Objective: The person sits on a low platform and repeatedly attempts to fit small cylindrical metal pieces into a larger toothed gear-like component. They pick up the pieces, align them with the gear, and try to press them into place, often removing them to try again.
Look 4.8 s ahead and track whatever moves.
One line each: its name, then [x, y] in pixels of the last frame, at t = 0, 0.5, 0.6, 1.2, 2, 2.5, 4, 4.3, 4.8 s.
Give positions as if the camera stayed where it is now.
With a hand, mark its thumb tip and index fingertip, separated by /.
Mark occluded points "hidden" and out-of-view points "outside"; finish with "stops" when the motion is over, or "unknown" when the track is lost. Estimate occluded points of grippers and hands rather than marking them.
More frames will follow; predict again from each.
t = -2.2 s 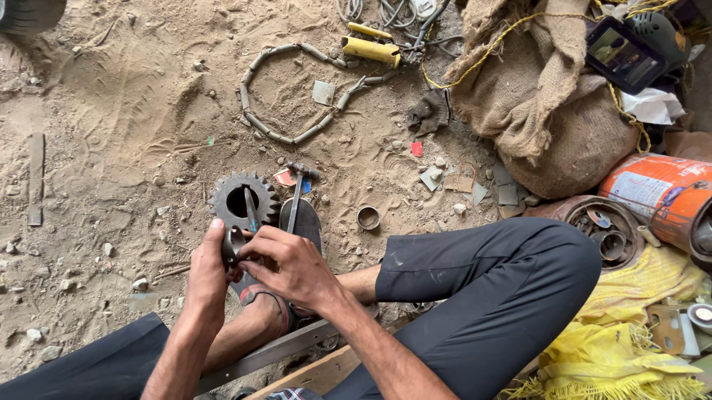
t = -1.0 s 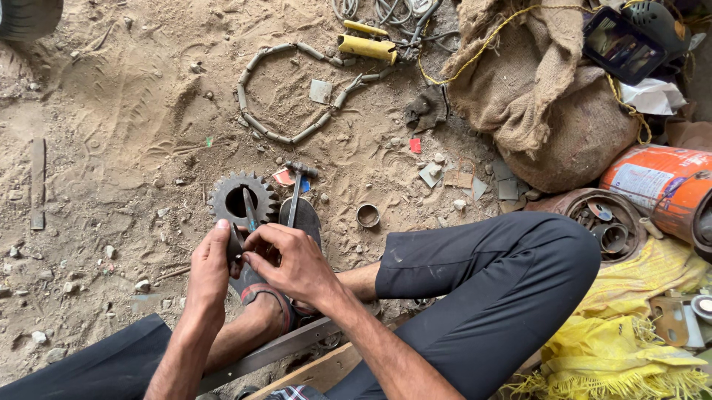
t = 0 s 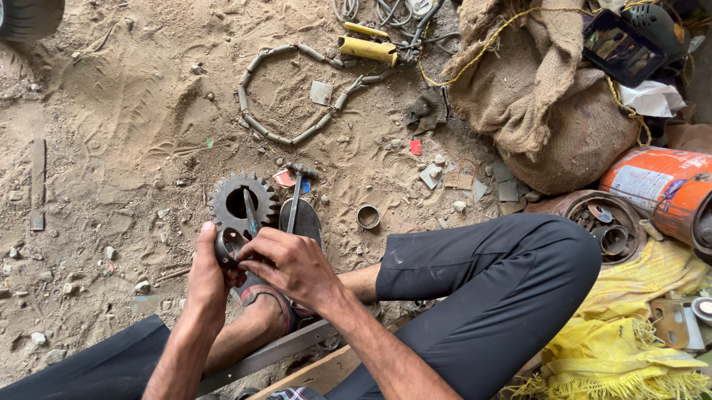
left hand: [206, 227]/[233, 253] [211, 223]/[237, 251] [210, 227]/[248, 231] [227, 241]/[240, 215] [226, 235]/[233, 218] [228, 237]/[245, 226] [226, 234]/[233, 228] [226, 235]/[240, 237] [233, 235]/[248, 240]
right hand: [243, 269]/[246, 254] [249, 268]/[245, 257] [248, 265]/[245, 253] [246, 260]/[249, 247] [254, 255]/[254, 240] [244, 268]/[248, 256] [252, 261]/[255, 249] [249, 264]/[251, 257] [249, 262]/[253, 249]

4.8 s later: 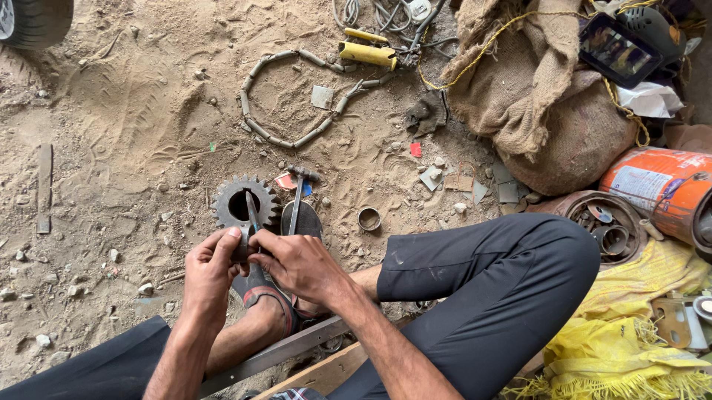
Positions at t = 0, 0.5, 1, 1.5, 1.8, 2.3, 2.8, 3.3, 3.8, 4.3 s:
small metal ring sleeve: [243, 243] [244, 245] [228, 234] [245, 240] [248, 242] [245, 236] [252, 238] [252, 239] [251, 240] [216, 220]
left hand: [235, 232]/[250, 238] [234, 232]/[247, 244] [219, 226]/[228, 220] [239, 231]/[249, 230] [243, 235]/[247, 229] [247, 235]/[237, 219] [249, 237]/[244, 220] [252, 239]/[248, 223] [249, 240]/[247, 227] [215, 220]/[215, 205]
right hand: [251, 259]/[255, 247] [251, 263]/[254, 253] [254, 249]/[254, 241] [251, 269]/[253, 255] [256, 266]/[255, 253] [255, 262]/[260, 248] [259, 265]/[266, 263] [262, 268]/[266, 266] [259, 273]/[264, 269] [295, 210]/[285, 202]

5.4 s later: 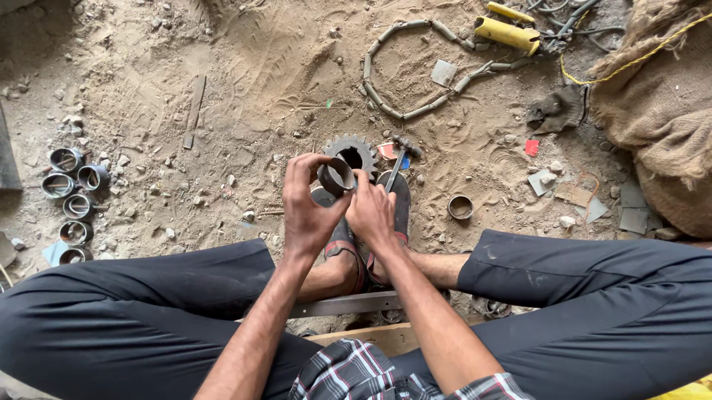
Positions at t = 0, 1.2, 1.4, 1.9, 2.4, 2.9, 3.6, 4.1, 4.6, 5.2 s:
flat metal hand file: [358, 178] [348, 182] [348, 186] [351, 184] [359, 187] [359, 185] [361, 192] [374, 202] [362, 199] [356, 187]
left hand: [348, 192]/[325, 161] [348, 185]/[329, 166] [342, 190]/[329, 166] [343, 197]/[333, 165] [351, 198]/[339, 167] [351, 196]/[338, 165] [347, 183]/[349, 169] [354, 184]/[354, 178] [342, 189]/[351, 174] [345, 187]/[345, 171]
right hand: [354, 192]/[357, 169] [353, 200]/[354, 178] [353, 202]/[354, 182] [361, 196]/[361, 186] [364, 200]/[364, 188] [364, 199]/[362, 185] [369, 198]/[368, 189] [380, 202]/[377, 192] [366, 208]/[367, 195] [363, 205]/[361, 191]

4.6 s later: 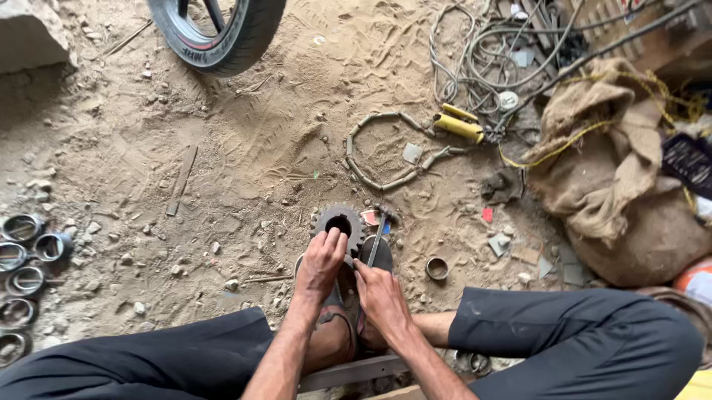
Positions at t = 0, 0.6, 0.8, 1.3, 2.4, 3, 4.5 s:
small metal ring sleeve: hidden hidden [331, 246] [332, 246] [330, 253] [334, 248] [307, 246]
flat metal hand file: [352, 262] [342, 251] [341, 252] [344, 252] [344, 255] [342, 254] [332, 256]
left hand: [328, 253]/[336, 238] [331, 250]/[331, 236] [333, 259]/[333, 231] [332, 261]/[334, 229] [315, 253]/[330, 230] [328, 262]/[337, 230] [313, 260]/[311, 230]
right hand: [354, 271]/[353, 258] [350, 268]/[347, 254] [350, 268]/[348, 260] [354, 263]/[349, 253] [351, 266]/[346, 260] [351, 272]/[348, 256] [336, 266]/[333, 249]

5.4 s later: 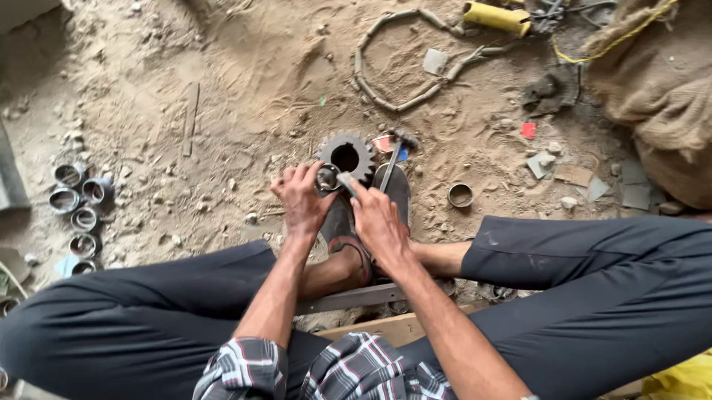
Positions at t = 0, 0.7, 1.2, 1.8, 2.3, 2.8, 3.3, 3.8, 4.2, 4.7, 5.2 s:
small metal ring sleeve: [327, 178] [337, 180] [342, 178] [338, 177] [335, 175] [342, 185] [332, 178] [337, 179] [336, 177] [336, 173] hidden
left hand: [338, 193]/[321, 163] [339, 194]/[339, 164] [344, 194]/[345, 160] [337, 181]/[343, 150] [342, 193]/[337, 163] [331, 185]/[340, 159] [339, 194]/[333, 162] [336, 195]/[334, 167] [339, 193]/[338, 159] [337, 191]/[336, 158] [329, 178]/[336, 158]
right hand: [354, 202]/[352, 181] [357, 202]/[353, 184] [372, 196]/[362, 178] [372, 197]/[361, 178] [362, 200]/[353, 180] [362, 203]/[356, 183] [369, 203]/[352, 181] [361, 204]/[350, 183] [369, 205]/[355, 179] [369, 199]/[355, 175] [352, 209]/[343, 190]

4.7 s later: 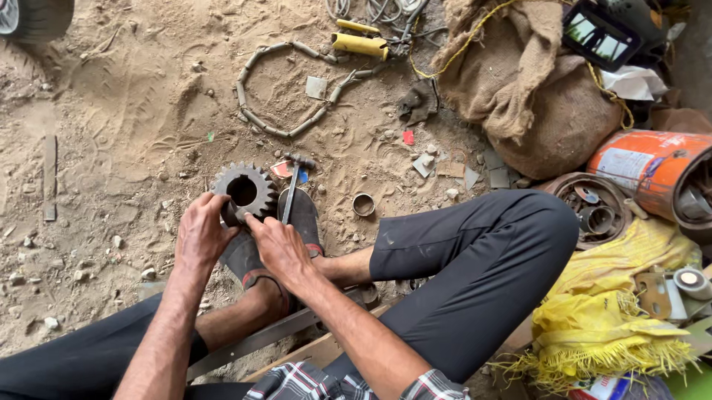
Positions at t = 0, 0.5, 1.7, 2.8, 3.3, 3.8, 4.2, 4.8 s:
small metal ring sleeve: [230, 213] hidden hidden hidden [255, 222] [253, 220] [253, 218] [259, 221]
flat metal hand file: [244, 216] [244, 228] [259, 218] [241, 195] [254, 192] stops
left hand: [236, 231]/[226, 199] [224, 220]/[226, 199] [245, 233]/[240, 192] [232, 219]/[223, 209] [242, 218]/[257, 219] [250, 223]/[255, 210] [246, 219]/[253, 212] [250, 218]/[258, 219]
right hand: [269, 232]/[250, 212] [255, 245]/[242, 228] [266, 233]/[264, 217] [258, 240]/[262, 218] [262, 209]/[255, 201] [262, 212]/[265, 208] stops

